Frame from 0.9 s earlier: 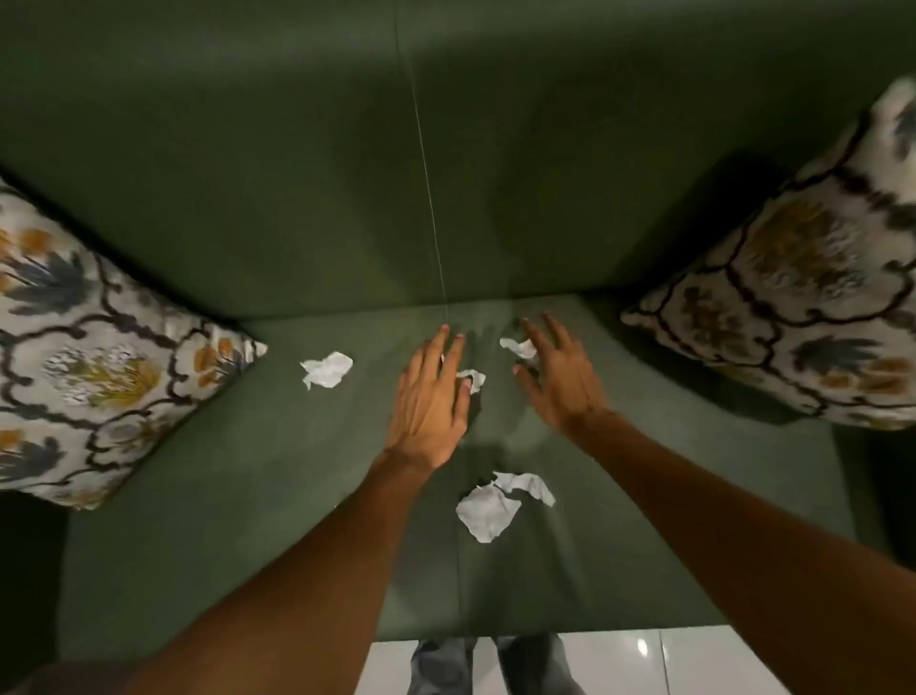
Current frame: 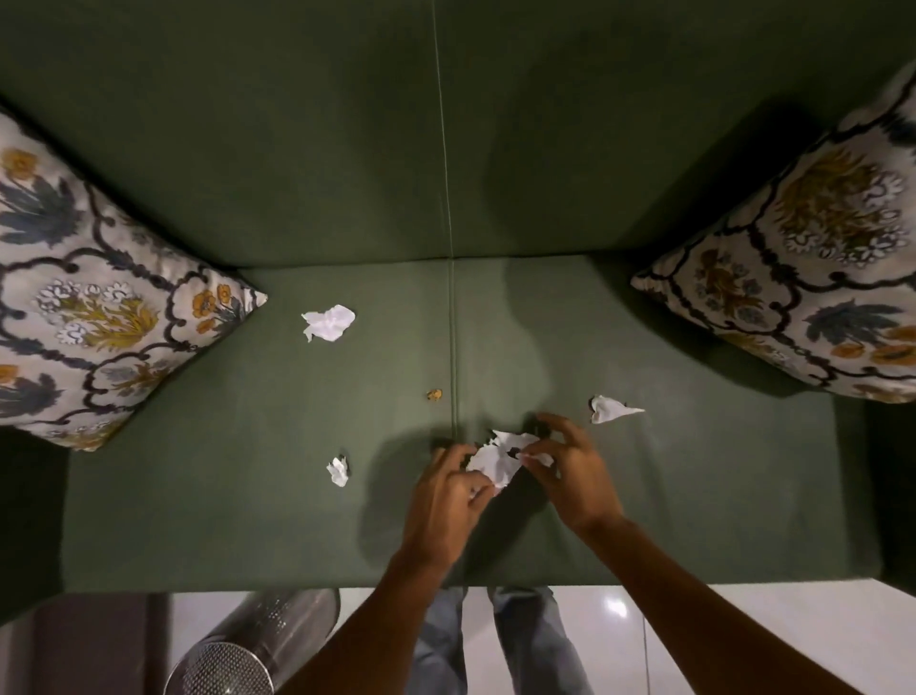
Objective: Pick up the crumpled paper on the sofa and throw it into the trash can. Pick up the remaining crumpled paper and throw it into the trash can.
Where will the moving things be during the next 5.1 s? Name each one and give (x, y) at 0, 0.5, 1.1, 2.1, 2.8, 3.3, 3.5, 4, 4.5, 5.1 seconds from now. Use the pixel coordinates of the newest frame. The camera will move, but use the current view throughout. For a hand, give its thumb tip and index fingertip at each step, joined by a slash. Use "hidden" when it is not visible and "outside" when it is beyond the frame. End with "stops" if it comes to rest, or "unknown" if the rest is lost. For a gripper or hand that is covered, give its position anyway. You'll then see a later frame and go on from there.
large crumpled white paper: (491, 463) (460, 501) (283, 674) hidden hidden hidden hidden hidden hidden hidden
crumpled white paper strip: (525, 446) (489, 451) (480, 463) outside hidden hidden hidden hidden hidden hidden
small crumpled white paper: (338, 470) (338, 470) (338, 470) (338, 470) (338, 470) (338, 470) (354, 460) (365, 348) hidden hidden
flat crumpled white paper: (329, 322) (329, 322) (329, 322) (329, 322) (329, 322) (329, 322) (329, 322) (329, 322) (388, 387) (273, 640)
pointed crumpled white paper: (613, 410) (613, 410) (613, 410) (613, 410) (613, 410) (613, 410) (613, 410) (608, 408) (551, 428) (321, 582)
left hand: (494, 482)/(486, 471) (451, 507)/(446, 485) (298, 663)/(302, 653) outside (219, 668)/(212, 648) (349, 493)/(339, 449) (344, 491)/(352, 460) (361, 358)/(359, 353) (385, 395)/(391, 392) (275, 658)/(277, 638)
right hand: (526, 460)/(525, 449) (493, 461)/(484, 455) (494, 476)/(495, 474) outside (298, 618)/(296, 599) (423, 433)/(419, 389) (442, 420)/(430, 403) (567, 430)/(572, 423) (514, 420)/(520, 414) (303, 604)/(304, 594)

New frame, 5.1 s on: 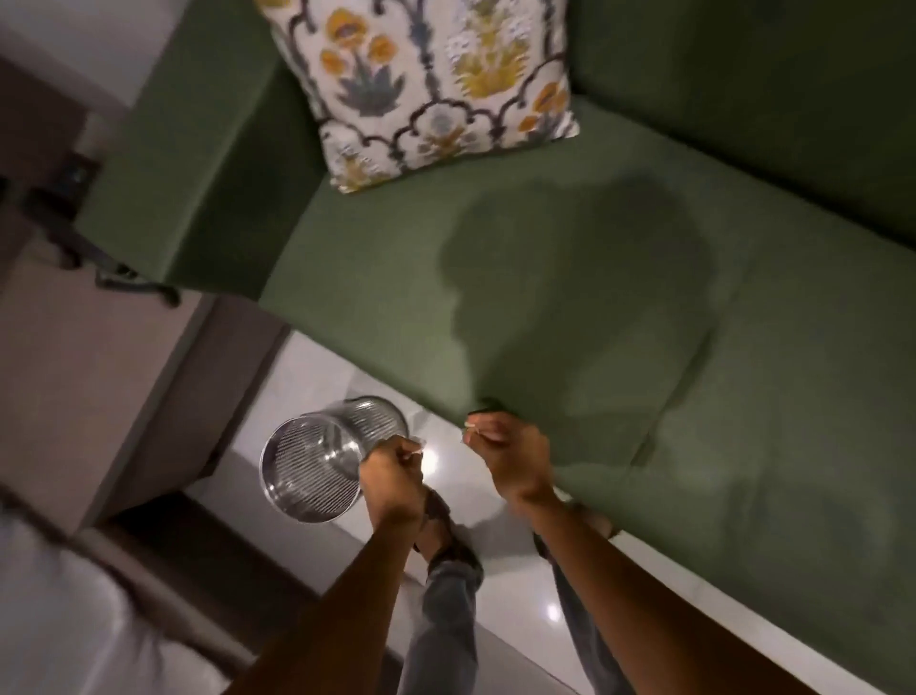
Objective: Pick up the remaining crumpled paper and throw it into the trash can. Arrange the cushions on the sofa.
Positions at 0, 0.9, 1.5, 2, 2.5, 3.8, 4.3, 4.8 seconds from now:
pointed crumpled white paper: (474, 428) (332, 465) hidden hidden hidden hidden hidden hidden
floral cushion: (426, 64) (426, 64) (426, 64) outside outside (682, 40) stops
left hand: (411, 465)/(419, 450) (286, 483)/(282, 457) (361, 302)/(333, 299) outside/(298, 77) outside outside outside outside
right hand: (463, 436)/(468, 429) (319, 488)/(331, 461) (421, 312)/(450, 278) outside (610, 41)/(660, 39) outside outside outside

